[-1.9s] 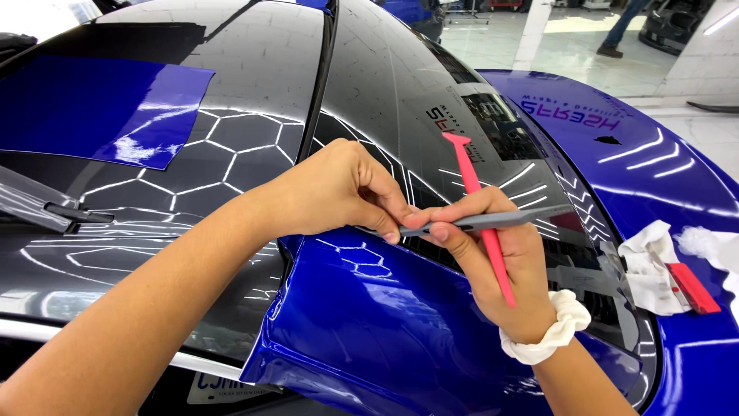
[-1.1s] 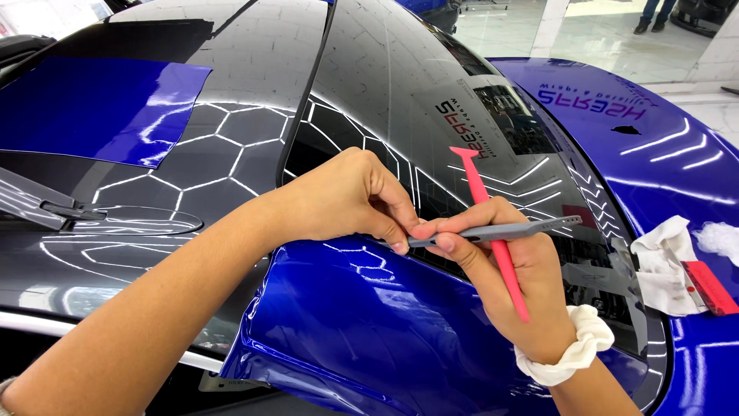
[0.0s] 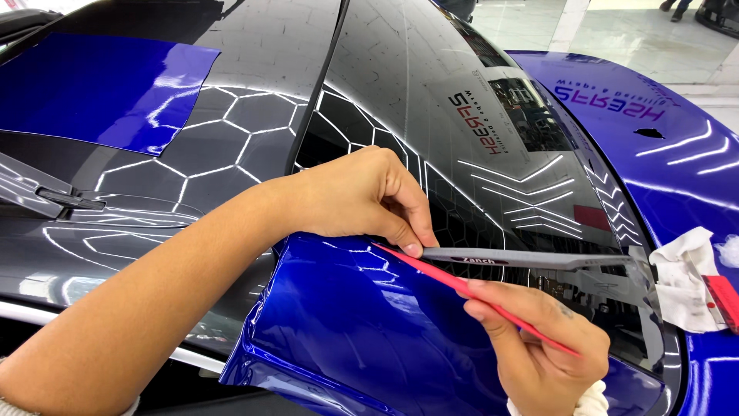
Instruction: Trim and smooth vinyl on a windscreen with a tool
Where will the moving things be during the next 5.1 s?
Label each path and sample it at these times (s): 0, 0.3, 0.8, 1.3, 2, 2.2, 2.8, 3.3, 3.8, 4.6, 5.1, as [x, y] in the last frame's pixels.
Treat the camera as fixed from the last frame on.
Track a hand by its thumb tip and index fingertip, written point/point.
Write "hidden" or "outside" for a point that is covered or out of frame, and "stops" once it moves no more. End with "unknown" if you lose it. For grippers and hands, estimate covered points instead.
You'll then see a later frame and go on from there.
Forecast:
pink plastic tucking tool: [473, 294] [483, 275] [500, 275] [458, 276] [502, 215] [509, 214] [538, 227] [552, 229] [650, 373] [523, 295] [547, 310]
grey plastic tucking tool: [520, 259] [519, 246] [532, 250] [535, 247] [522, 247] [520, 244] [540, 257] [551, 263] stops
left hand: [419, 251]/[430, 249] [422, 242]/[428, 252] [440, 246]/[456, 259] [442, 251]/[459, 260] [435, 251]/[452, 257] [426, 250]/[440, 248] [446, 256]/[456, 256] [466, 272]/[475, 263] [466, 268]/[475, 263] [458, 259]/[477, 260] [458, 262]/[477, 261]
right hand: [470, 299]/[481, 282] [471, 275]/[472, 255] [492, 276]/[498, 259] [445, 274]/[442, 258] [466, 249]/[485, 219] [470, 248]/[478, 242] [494, 259]/[504, 257] [507, 266]/[517, 257] [728, 373]/[669, 334] [523, 299]/[518, 281] [546, 314]/[535, 294]

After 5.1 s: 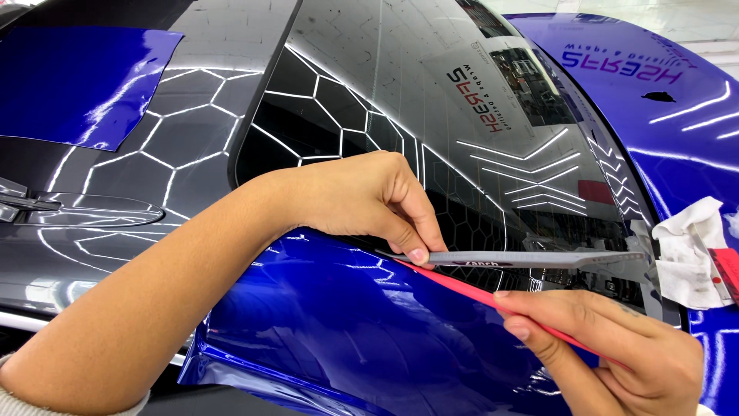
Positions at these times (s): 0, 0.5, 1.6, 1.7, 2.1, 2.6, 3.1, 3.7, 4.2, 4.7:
pink plastic tucking tool: [514, 312] [709, 292] [547, 248] [550, 251] [542, 251] [505, 248] [522, 254] [532, 267] [567, 283] [594, 290]
grey plastic tucking tool: [522, 259] [527, 265] [565, 292] [568, 294] [567, 297] [569, 321] [587, 325] [598, 333] [639, 351] [672, 355]
left hand: [421, 261]/[444, 258] [424, 264]/[444, 261] [465, 277]/[469, 280] [460, 270]/[440, 272] [352, 288]/[376, 252] [409, 282]/[423, 265] [409, 280]/[432, 278] [416, 301]/[445, 288] [484, 317]/[481, 302] [481, 301]/[396, 306]
right hand: [513, 316]/[501, 295] [655, 315]/[680, 235] [500, 292]/[506, 279] [502, 291]/[508, 279] [489, 289]/[493, 277] [470, 292]/[464, 285] [484, 300]/[485, 291] [496, 311]/[495, 301] [540, 327]/[541, 318] [569, 332]/[572, 327]

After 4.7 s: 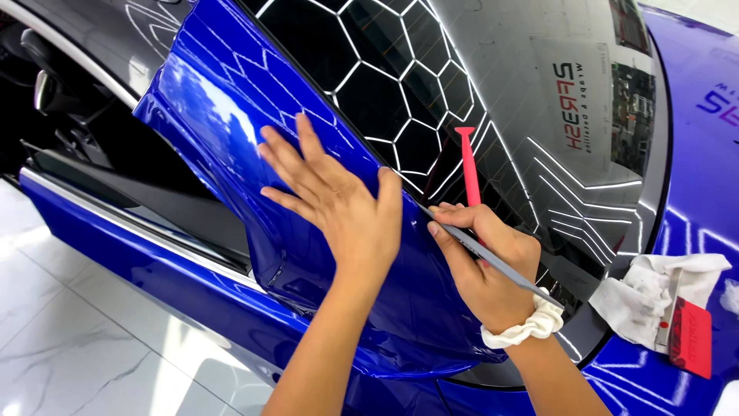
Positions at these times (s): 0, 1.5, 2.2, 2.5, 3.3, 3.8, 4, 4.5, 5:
pink plastic tucking tool: [473, 199] [504, 249] [529, 278] [543, 288] [552, 290] outside [726, 357] [465, 289] [469, 283]
grey plastic tucking tool: [491, 259] [516, 307] [537, 336] [550, 347] [552, 348] [546, 358] stops
left hand: [384, 176]/[295, 117] [404, 252]/[428, 242] [445, 298]/[470, 277] [451, 288]/[476, 271] [514, 227]/[537, 224] [405, 235]/[404, 193] [424, 252]/[386, 165] [413, 251]/[372, 172] [414, 247]/[374, 171]
right hand: [434, 225]/[438, 220] [463, 275]/[466, 270] [489, 301]/[493, 296] [504, 312]/[508, 308] [508, 310]/[514, 304] outside outside [473, 309]/[473, 288] [471, 295]/[473, 281]

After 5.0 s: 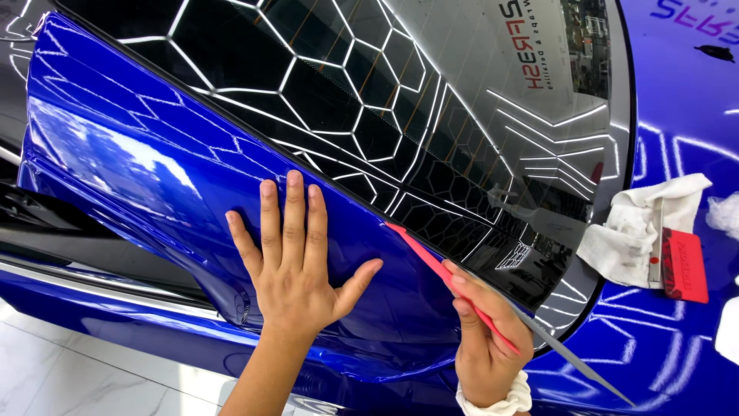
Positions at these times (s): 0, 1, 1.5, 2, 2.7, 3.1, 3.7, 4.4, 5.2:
pink plastic tucking tool: [453, 283] [452, 275] [477, 281] [481, 276] [456, 275] [448, 279] [454, 292] [483, 293] [477, 291]
left hand: [383, 259]/[316, 186] [389, 249]/[323, 179] [388, 250]/[320, 180] [383, 255]/[320, 187] [378, 259]/[311, 186] [378, 268]/[308, 190] [380, 272]/[305, 196] [379, 263]/[308, 187] [375, 269]/[307, 194]
right hand: [457, 297]/[456, 280] [461, 293]/[462, 274] [500, 304]/[489, 281] [448, 264]/[447, 246] [418, 256]/[430, 254] [411, 259]/[424, 261] [419, 269]/[426, 274] [426, 265]/[431, 274] [426, 263]/[427, 243]

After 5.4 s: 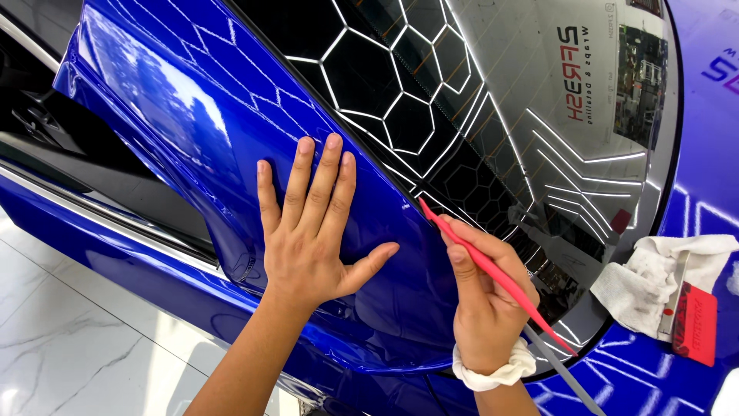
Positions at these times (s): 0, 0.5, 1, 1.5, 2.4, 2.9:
pink plastic tucking tool: [494, 272] [480, 264] [475, 253] [480, 251] [455, 249] [455, 234]
right hand: [455, 247]/[456, 227] [444, 241]/[445, 226] [431, 229]/[434, 209] [427, 222]/[426, 205] [414, 221]/[417, 205] [412, 213]/[412, 194]

